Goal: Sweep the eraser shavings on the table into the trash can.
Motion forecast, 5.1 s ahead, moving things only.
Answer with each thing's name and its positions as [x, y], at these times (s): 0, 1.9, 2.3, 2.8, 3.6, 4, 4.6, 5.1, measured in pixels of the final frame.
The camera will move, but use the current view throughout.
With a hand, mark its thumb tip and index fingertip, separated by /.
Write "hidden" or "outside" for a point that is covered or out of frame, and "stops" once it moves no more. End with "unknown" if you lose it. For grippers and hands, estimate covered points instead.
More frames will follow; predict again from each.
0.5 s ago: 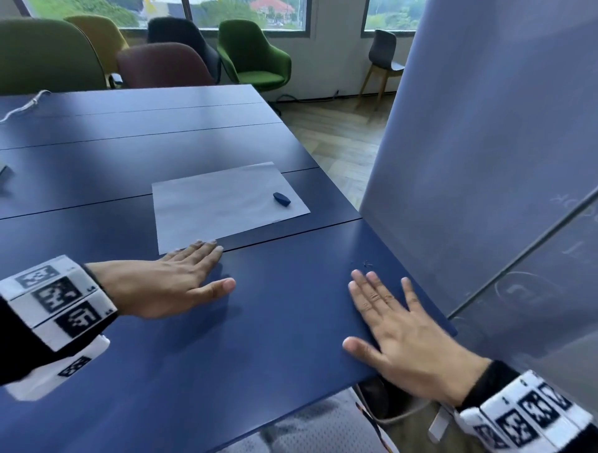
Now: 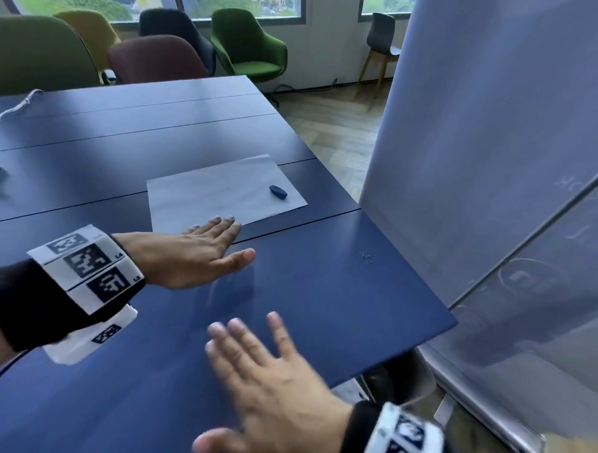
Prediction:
small beige trash can: [400, 379] [400, 379] [400, 379] [400, 379] [400, 379] [411, 363] [431, 332] [453, 300]
left hand: [260, 254]/[242, 222] [329, 213]/[297, 210] [329, 244]/[300, 222] [329, 247]/[301, 222] [329, 315]/[329, 236] [316, 319]/[330, 241] [326, 321]/[340, 239] [399, 265]/[337, 237]
right hand: [207, 398]/[236, 356] [286, 311]/[307, 257] [313, 335]/[322, 300] [334, 363]/[339, 312] [466, 285]/[468, 255] [425, 365]/[437, 365] [410, 346]/[413, 343] [484, 307]/[492, 304]

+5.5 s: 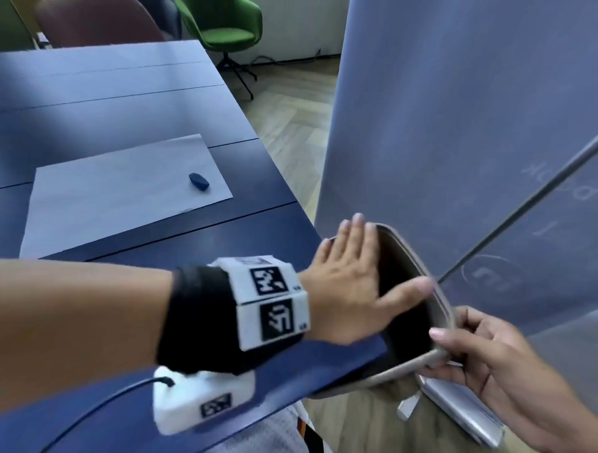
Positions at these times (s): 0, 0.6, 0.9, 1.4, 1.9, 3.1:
small beige trash can: [404, 322] [392, 314] [391, 307] [394, 317] [385, 319] [367, 374]
left hand: [416, 280]/[362, 221] [367, 300]/[320, 238] [405, 355]/[348, 282] [281, 285]/[227, 242] [263, 325]/[242, 251] [240, 333]/[232, 240]
right hand: [427, 352]/[432, 336] [436, 353]/[436, 338] [420, 356]/[430, 347] [425, 356]/[440, 345] [417, 364]/[427, 347] [397, 381]/[384, 374]

